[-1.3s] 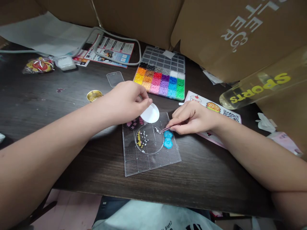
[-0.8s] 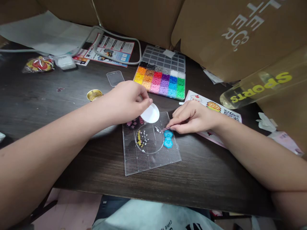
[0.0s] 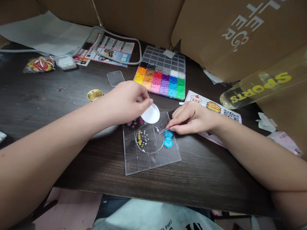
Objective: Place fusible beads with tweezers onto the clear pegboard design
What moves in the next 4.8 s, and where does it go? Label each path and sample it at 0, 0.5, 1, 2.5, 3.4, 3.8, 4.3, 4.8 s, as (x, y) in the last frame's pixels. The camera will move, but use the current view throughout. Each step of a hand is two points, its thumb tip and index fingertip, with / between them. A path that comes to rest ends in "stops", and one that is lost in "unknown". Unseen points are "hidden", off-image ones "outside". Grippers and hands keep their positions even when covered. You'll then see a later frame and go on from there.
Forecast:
pink tweezers: (173, 127) (172, 127) (173, 114) (171, 125) (172, 126) (172, 126) (173, 116) (174, 113)
left hand: (151, 103)/(147, 108) (151, 104)/(147, 109) (155, 108)/(150, 111) (150, 101)/(147, 107) (151, 103)/(148, 109) (151, 104)/(148, 109) (157, 109)/(152, 113) (153, 103)/(148, 108)
right hand: (172, 134)/(162, 132) (171, 133)/(162, 133) (169, 122)/(165, 117) (170, 132)/(162, 130) (169, 132)/(162, 131) (170, 132)/(163, 131) (170, 122)/(165, 119) (171, 118)/(167, 114)

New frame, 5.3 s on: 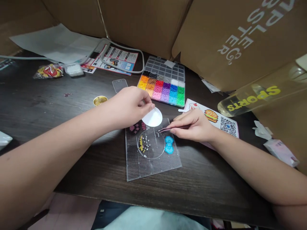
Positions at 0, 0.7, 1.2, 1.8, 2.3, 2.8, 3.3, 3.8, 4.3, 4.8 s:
pink tweezers: (171, 128) (175, 119) (171, 127) (172, 129) (175, 119) (172, 129) (170, 132) (173, 120) (173, 117) (171, 131)
right hand: (170, 133)/(163, 130) (170, 125)/(169, 119) (168, 131)/(161, 129) (168, 134)/(160, 132) (172, 122)/(168, 119) (171, 132)/(164, 130) (169, 137)/(161, 135) (170, 125)/(165, 122) (170, 123)/(165, 118) (169, 136)/(161, 135)

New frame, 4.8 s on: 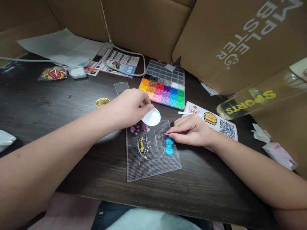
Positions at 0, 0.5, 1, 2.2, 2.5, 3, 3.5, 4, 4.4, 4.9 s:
small white dish: (151, 116) (152, 118) (153, 120) (152, 117) (153, 118) (151, 116) (147, 108) (150, 111) (149, 111) (151, 115)
pink tweezers: (171, 133) (171, 135) (173, 126) (163, 137) (171, 120) (173, 116) (162, 126) (161, 128) (163, 126) (168, 117)
left hand: (151, 108)/(148, 112) (151, 109)/(149, 114) (153, 113)/(151, 116) (152, 108)/(148, 113) (154, 111)/(150, 115) (152, 107)/(147, 112) (147, 99)/(142, 103) (150, 102)/(144, 108) (148, 102)/(144, 107) (151, 106)/(147, 111)
right hand: (170, 138)/(162, 136) (170, 140)/(162, 138) (171, 130)/(165, 129) (164, 141)/(157, 142) (168, 125)/(164, 122) (168, 120)/(165, 117) (160, 130)/(153, 129) (160, 132)/(153, 133) (162, 129)/(155, 128) (164, 121)/(162, 116)

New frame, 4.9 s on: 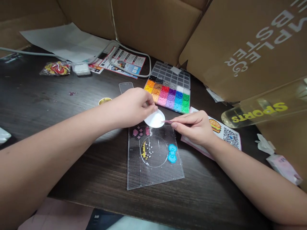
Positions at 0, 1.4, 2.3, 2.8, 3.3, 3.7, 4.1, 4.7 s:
small white dish: (155, 118) (152, 112) (152, 114) (151, 109) (151, 110) stops
pink tweezers: (174, 122) (165, 127) (173, 117) (163, 127) (165, 124) (162, 126) stops
left hand: (155, 109)/(151, 114) (153, 103)/(147, 107) (154, 105)/(147, 110) (151, 100)/(145, 104) (152, 100)/(147, 105) (148, 97)/(145, 103) (149, 100)/(144, 105) (149, 100)/(144, 105)
right hand: (169, 126)/(168, 121) (162, 131)/(156, 131) (168, 122)/(166, 117) (161, 131)/(155, 129) (162, 128)/(156, 126) (160, 129)/(153, 129) (160, 129)/(153, 130) (161, 128)/(155, 128)

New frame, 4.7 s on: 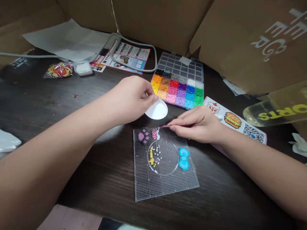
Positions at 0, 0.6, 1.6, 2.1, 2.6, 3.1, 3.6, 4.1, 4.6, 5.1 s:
small white dish: (156, 109) (157, 112) (157, 109) (158, 110) (157, 109) (159, 102) (160, 103) (158, 108) (156, 107) (156, 101)
pink tweezers: (171, 126) (179, 114) (170, 128) (179, 113) (183, 110) (170, 129) (170, 128) (180, 114) (183, 109) (172, 126)
left hand: (156, 99)/(150, 104) (158, 101)/(151, 107) (157, 98)/(151, 103) (158, 100)/(153, 105) (156, 97)/(152, 103) (155, 90)/(152, 97) (156, 92)/(152, 99) (157, 96)/(152, 102) (156, 96)/(152, 102) (152, 92)/(150, 98)
right hand: (171, 130)/(164, 131) (175, 119)/(170, 113) (167, 133)/(159, 132) (176, 119)/(170, 113) (177, 113)/(174, 109) (168, 133)/(159, 132) (168, 133)/(159, 132) (175, 119)/(170, 115) (178, 116)/(175, 109) (172, 129)/(165, 127)

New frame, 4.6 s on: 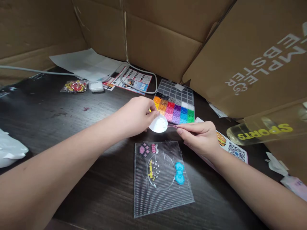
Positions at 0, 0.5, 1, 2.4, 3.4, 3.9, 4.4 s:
pink tweezers: (179, 127) (171, 141) (169, 144) (178, 132) (180, 130) (170, 146) (170, 147)
right hand: (175, 132)/(173, 127) (171, 143)/(165, 141) (168, 148)/(161, 149) (173, 136)/(170, 133) (178, 133)/(174, 130) (169, 149)/(161, 150) (169, 151)/(163, 153)

